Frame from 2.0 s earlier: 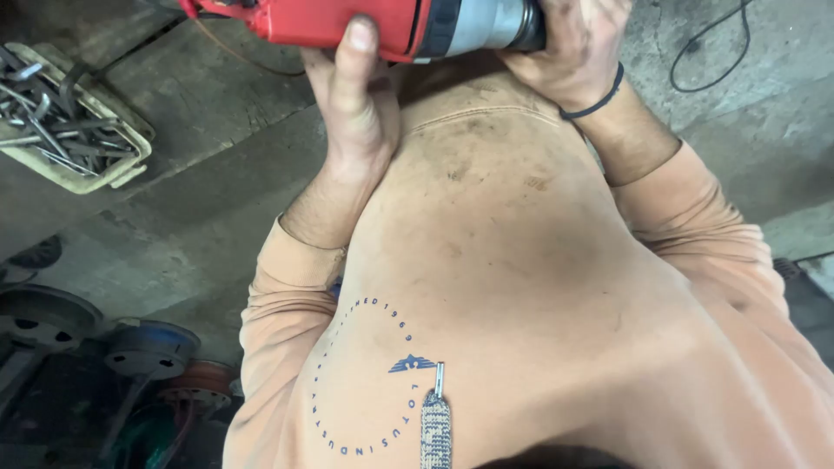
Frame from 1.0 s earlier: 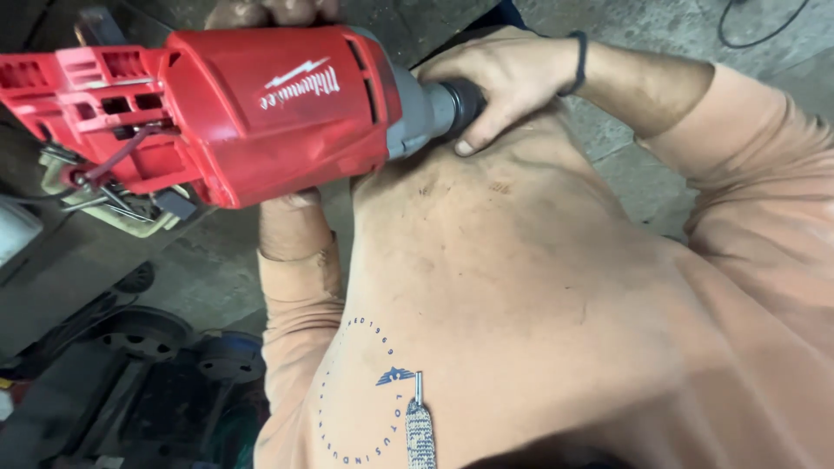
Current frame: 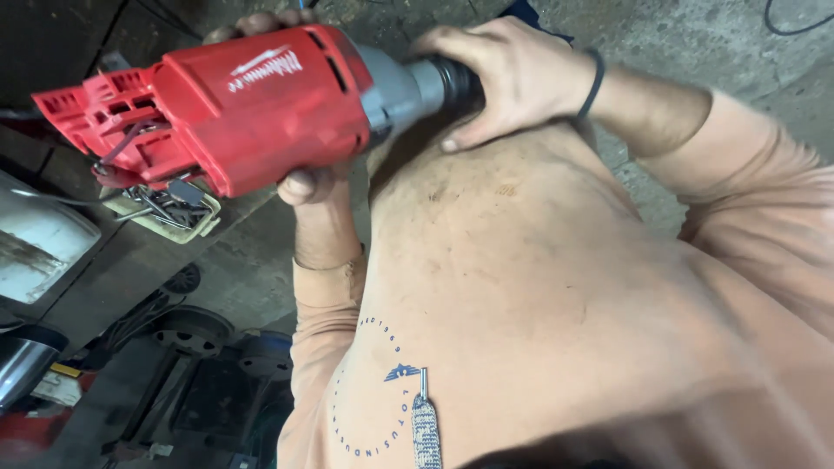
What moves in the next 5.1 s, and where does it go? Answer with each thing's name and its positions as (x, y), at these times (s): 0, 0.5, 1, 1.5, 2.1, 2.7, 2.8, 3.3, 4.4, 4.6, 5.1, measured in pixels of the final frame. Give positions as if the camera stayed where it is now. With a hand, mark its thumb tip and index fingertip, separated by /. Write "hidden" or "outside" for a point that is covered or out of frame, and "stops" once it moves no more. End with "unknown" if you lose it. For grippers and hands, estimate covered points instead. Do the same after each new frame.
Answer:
red and grey electric drill: (267, 111) (301, 107) (333, 80) (349, 85) (330, 64) (330, 44) (334, 50) (354, 13) (256, 49) (250, 45) (257, 53)
left hand: (303, 186)/(227, 41) (327, 187)/(277, 45) (352, 140)/(338, 68) (347, 178)/(315, 26) (327, 119)/(318, 35) (341, 98)/(320, 26) (347, 114)/(337, 33) (328, 90)/outside (241, 102)/(251, 24) (234, 95)/(248, 23) (227, 92)/(237, 22)
right hand: (450, 146)/(419, 52) (461, 141)/(442, 93) (449, 100)/(438, 38) (503, 145)/(471, 125) (469, 113)/(459, 68) (477, 102)/(469, 52) (479, 122)/(458, 72) (457, 113)/(453, 67) (426, 79)/(422, 20) (433, 77)/(430, 42) (441, 131)/(419, 98)

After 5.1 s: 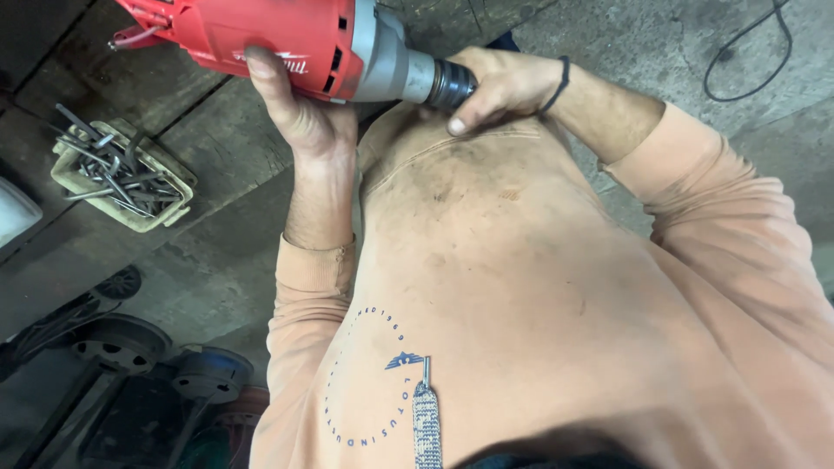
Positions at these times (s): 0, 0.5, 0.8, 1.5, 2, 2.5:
red and grey electric drill: (287, 36) (318, 42) (337, 41) (334, 24) (348, 33) (343, 31)
left hand: (255, 69)/(267, 6) (289, 49)/(279, 11) (317, 74)/(320, 16) (306, 31)/outside (315, 36)/outside (308, 29)/outside
right hand: (455, 135)/(434, 104) (453, 96)/(451, 50) (482, 130)/(462, 114) (464, 77)/(470, 25) (457, 122)/(444, 90) (462, 66)/(466, 28)

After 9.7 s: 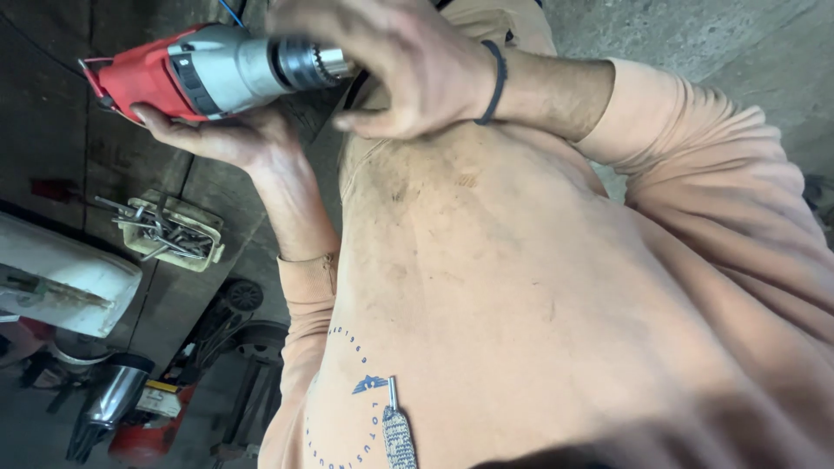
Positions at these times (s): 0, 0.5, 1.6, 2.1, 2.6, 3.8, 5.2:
red and grey electric drill: (156, 78) (155, 78) (295, 65) (289, 83) (288, 39) (264, 57) (282, 32)
left hand: (136, 118)/(151, 45) (139, 116)/(155, 50) (248, 81)/(231, 46) unknown
right hand: (342, 104)/(308, 27) (326, 90)/(315, 10) (414, 77)/(373, 22) (395, 74)/(359, 55) (378, 60)/outside (380, 93)/(354, 46) (362, 64)/outside

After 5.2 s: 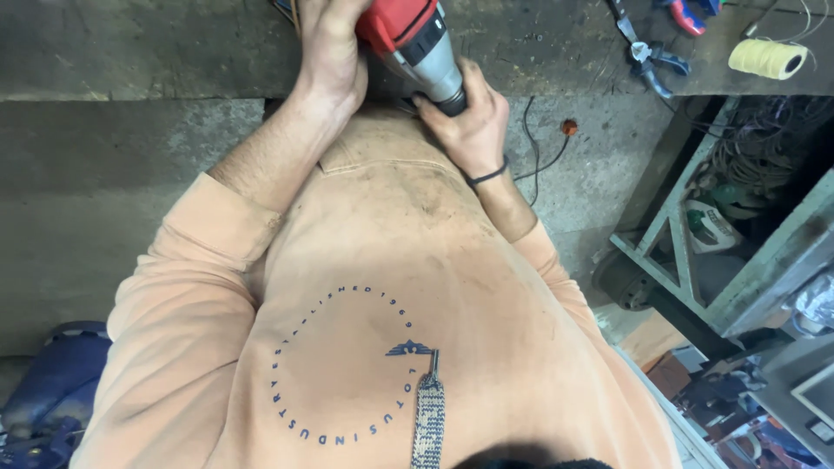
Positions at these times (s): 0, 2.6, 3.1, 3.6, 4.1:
red and grey electric drill: (394, 21) (375, 47) (383, 50) (320, 30) (316, 0)
right hand: (416, 98)/(453, 55) (434, 111)/(463, 54) (457, 126)/(483, 85) (442, 174)/(417, 144) (421, 147)/(421, 106)

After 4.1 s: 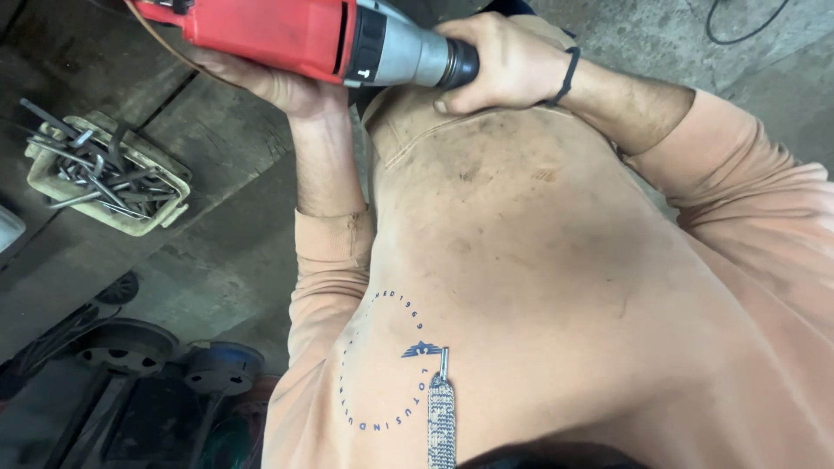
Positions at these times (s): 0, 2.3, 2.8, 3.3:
red and grey electric drill: (287, 33) (394, 16) outside outside
left hand: (205, 70)/outside (350, 22)/outside (433, 35)/outside outside

